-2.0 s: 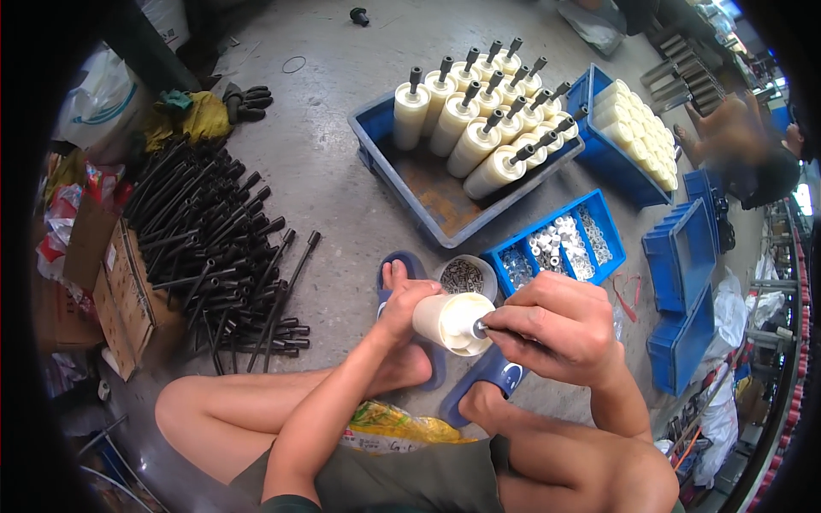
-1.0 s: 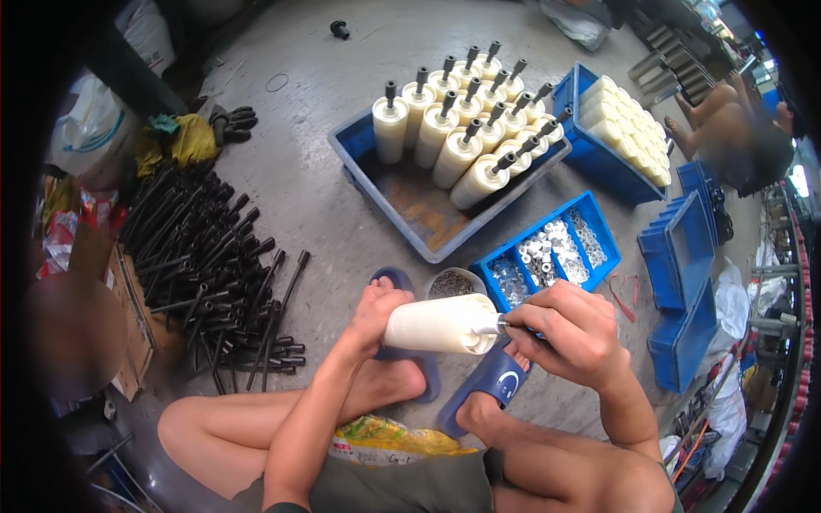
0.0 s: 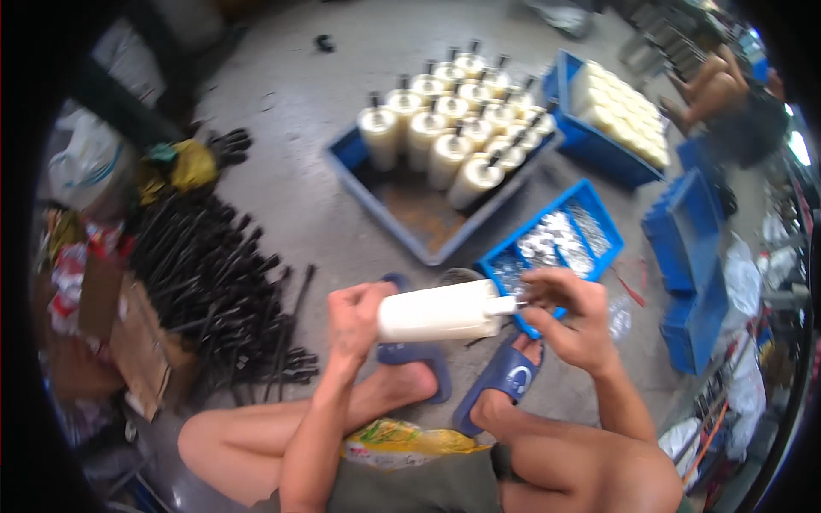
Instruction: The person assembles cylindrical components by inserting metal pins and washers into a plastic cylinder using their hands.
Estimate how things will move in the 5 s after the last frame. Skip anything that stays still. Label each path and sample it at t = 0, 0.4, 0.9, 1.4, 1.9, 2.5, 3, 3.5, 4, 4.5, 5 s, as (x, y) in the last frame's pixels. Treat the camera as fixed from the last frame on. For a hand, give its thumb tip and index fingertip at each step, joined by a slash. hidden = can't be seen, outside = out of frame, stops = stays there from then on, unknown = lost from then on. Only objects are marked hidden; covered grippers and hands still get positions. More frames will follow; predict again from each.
cream plastic roller with black shaft: (437, 313) (411, 341) (283, 457) (148, 470) (123, 431) hidden hidden hidden hidden hidden hidden
cream plastic roller with black shaft: (380, 136) (380, 136) (380, 136) (380, 136) (380, 136) (380, 136) (380, 136) (368, 147) (403, 200) (482, 316) (431, 321)
left hand: (381, 288)/(395, 300) (343, 306)/(351, 322) unknown
right hand: (527, 307)/(528, 287) (514, 307)/(520, 297) (370, 336)/(400, 362) (407, 336)/(415, 353) (392, 376)/(386, 379) (309, 424)/(305, 420) (454, 243)/(443, 240) (396, 155)/(383, 161) (471, 186)/(477, 164) (485, 344)/(510, 263) (598, 267)/(597, 261)

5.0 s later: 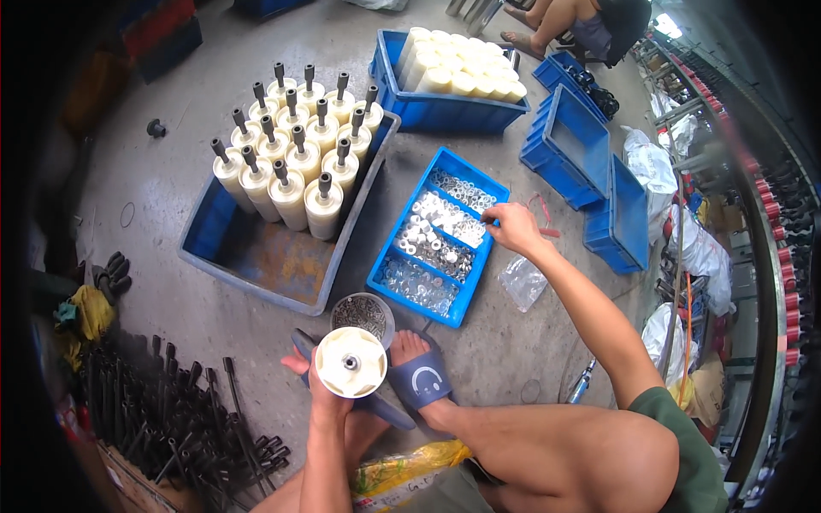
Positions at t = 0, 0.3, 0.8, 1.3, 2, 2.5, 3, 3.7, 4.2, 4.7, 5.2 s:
cream plastic roller with black shaft: (350, 363) (375, 348) (381, 327) (398, 327) (400, 352) (375, 363) (367, 361) (371, 350) (396, 336) (396, 341) (357, 366)
small metal washer: hidden hidden hidden (466, 256) (459, 329) hidden hidden hidden hidden hidden hidden
white plastic spacer sleeve: hidden hidden hidden hidden hidden hidden hidden (447, 239) (460, 311) (461, 311) (424, 345)
left hand: (287, 353)/(350, 339) (335, 330)/(361, 330) (347, 319)/(370, 318) (361, 319)/(380, 323) (339, 339)/(362, 346) (323, 338)/(349, 344) (316, 339)/(345, 343) (320, 334)/(350, 339) (337, 327)/(361, 336) (333, 333)/(354, 341) (293, 357)/(315, 366)
right hand: (488, 226)/(485, 221) (474, 235)/(475, 229) (470, 236)/(472, 229) (471, 261)/(470, 256) (470, 337)/(461, 317) (452, 244)/(448, 227) (435, 241)/(439, 230) (450, 244)/(447, 235) (464, 317)/(449, 300) (465, 323)/(454, 302) (428, 356)/(421, 332)

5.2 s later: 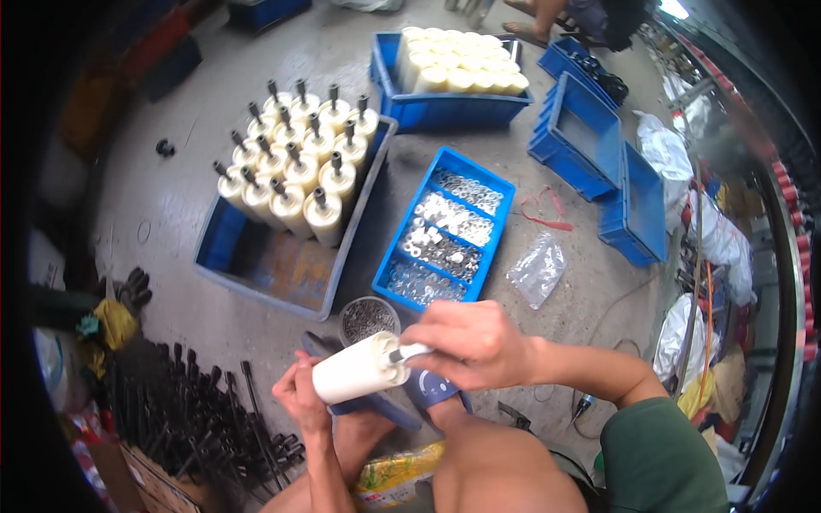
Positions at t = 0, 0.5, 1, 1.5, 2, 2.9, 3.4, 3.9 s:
cream plastic roller with black shaft: (361, 368) (374, 378) (343, 409) (362, 395) (408, 371) (399, 388) (367, 409) (353, 403)
white plastic spacer sleeve: (413, 351) (407, 366) (347, 430) (360, 411) (427, 375) hidden hidden hidden
flat metal end washer: hidden hidden hidden hidden hidden (417, 406) (372, 443) (354, 427)
left hand: (301, 360)/(322, 368) (323, 362)/(341, 372) (316, 359)/(345, 359) (322, 356)/(373, 354) (376, 341)/(396, 347) (374, 348)/(393, 359) (343, 358)/(375, 365) (332, 356)/(363, 363)
right hand: (418, 361)/(409, 339) (413, 378)/(397, 354) (366, 302)/(350, 283) (440, 292)/(440, 286) (442, 288)/(445, 288) (423, 405)/(421, 393) (376, 324)/(374, 322) (378, 331)/(379, 331)

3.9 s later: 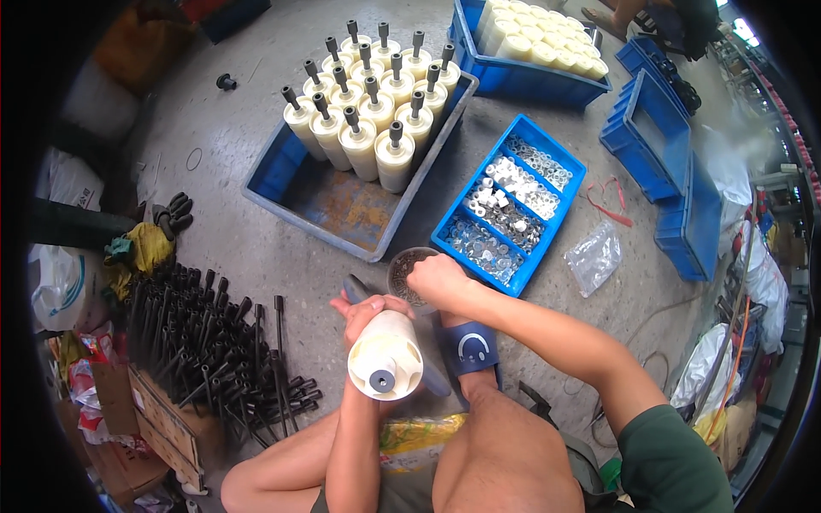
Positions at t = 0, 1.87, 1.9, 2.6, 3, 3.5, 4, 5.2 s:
cream plastic roller with black shaft: (386, 355) (414, 346) (415, 346) (399, 320) (397, 319) (395, 319) (396, 347) (372, 342)
white plastic spacer sleeve: hidden hidden hidden (455, 309) (465, 303) (462, 303) (457, 346) (432, 337)
flat metal end washer: (382, 381) (435, 366) (439, 365) (472, 306) (484, 298) (480, 299) (478, 345) (452, 335)
small metal pin: hidden hidden hidden (464, 305) (470, 301) (478, 295) hidden hidden
left hand: (375, 301)/(405, 315) (384, 298)/(404, 309) (384, 299)/(404, 309) (340, 303)/(363, 308) (330, 308)/(353, 310) (325, 307)/(349, 308) (339, 312)/(360, 326) (307, 316)/(330, 326)
right hand: (424, 287)/(425, 287) (436, 366)/(420, 354) (438, 366)/(422, 353) (471, 306)/(476, 289) (479, 297)/(492, 284) (477, 305)/(485, 282) (479, 354)/(477, 332) (456, 340)/(451, 321)

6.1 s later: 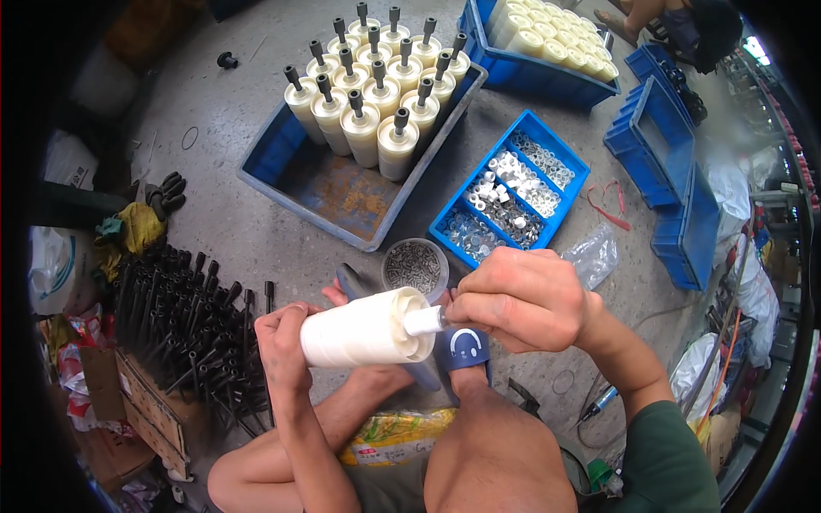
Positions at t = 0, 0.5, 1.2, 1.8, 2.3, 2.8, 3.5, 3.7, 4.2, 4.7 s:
cream plastic roller with black shaft: (367, 330) (361, 319) (364, 321) (377, 315) (380, 327) (378, 294) (237, 399) (222, 483) outside (196, 501)
white plastic spacer sleeve: (423, 321) (420, 303) (424, 304) (439, 296) (431, 313) (435, 268) (207, 445) hidden hidden hidden
flat metal end washer: (443, 318) (440, 298) (442, 299) (457, 291) (446, 311) hidden hidden hidden hidden hidden
small metal pin: (448, 319) (448, 294) (451, 294) (467, 288) (455, 310) hidden hidden hidden hidden hidden
left hand: (300, 304)/(321, 317) (283, 306)/(307, 315) (285, 306)/(306, 318) (294, 304)/(315, 310) (326, 305)/(337, 320) (307, 291)/(324, 297) (196, 461)/(185, 462) outside outside (178, 503)/(187, 502)
right hand: (472, 316)/(460, 301) (456, 301)/(458, 281) (455, 294)/(467, 279) (463, 279)/(480, 288) (462, 310)/(471, 299) (452, 249)/(459, 246) (283, 283)/(319, 310) (254, 357)/(268, 367) (231, 377)/(243, 384) (289, 316)/(300, 327)

